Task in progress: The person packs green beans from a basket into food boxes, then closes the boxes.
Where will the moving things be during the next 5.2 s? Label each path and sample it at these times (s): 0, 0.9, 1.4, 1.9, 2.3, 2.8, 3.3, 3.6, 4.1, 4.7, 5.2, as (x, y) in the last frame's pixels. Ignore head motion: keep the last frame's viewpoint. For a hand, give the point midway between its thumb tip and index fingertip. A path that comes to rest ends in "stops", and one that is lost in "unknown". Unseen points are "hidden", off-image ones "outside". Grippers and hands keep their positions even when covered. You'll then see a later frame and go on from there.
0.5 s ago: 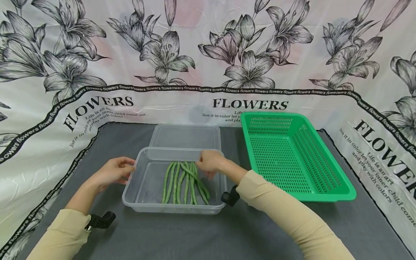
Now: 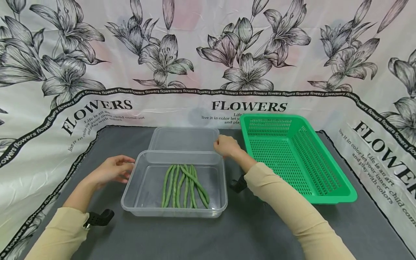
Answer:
translucent plastic lid: (185, 143) (185, 143) (185, 143) (185, 142) (184, 139) (178, 123) (172, 126) (169, 130) (168, 137) (168, 151) (172, 168)
left hand: (140, 162) (142, 148) unknown
right hand: (220, 146) (222, 140) (222, 144) (221, 143) (223, 139) (221, 126) (216, 126) (218, 127) (220, 134) (221, 149) (222, 173)

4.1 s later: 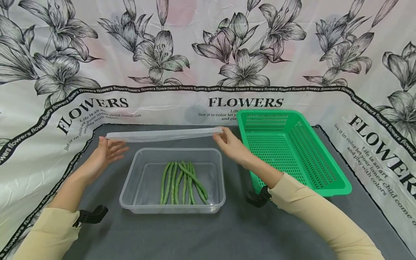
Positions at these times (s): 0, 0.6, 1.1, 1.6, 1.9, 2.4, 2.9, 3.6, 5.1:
translucent plastic lid: (165, 135) (164, 149) (169, 166) (174, 177) (174, 177) (174, 176) (174, 176) (174, 177) hidden
left hand: (121, 138) (117, 148) (121, 159) (132, 168) (134, 169) (135, 166) (136, 163) (136, 163) unknown
right hand: (217, 131) (218, 146) (219, 169) (220, 187) (220, 189) (224, 168) (226, 162) (224, 162) unknown

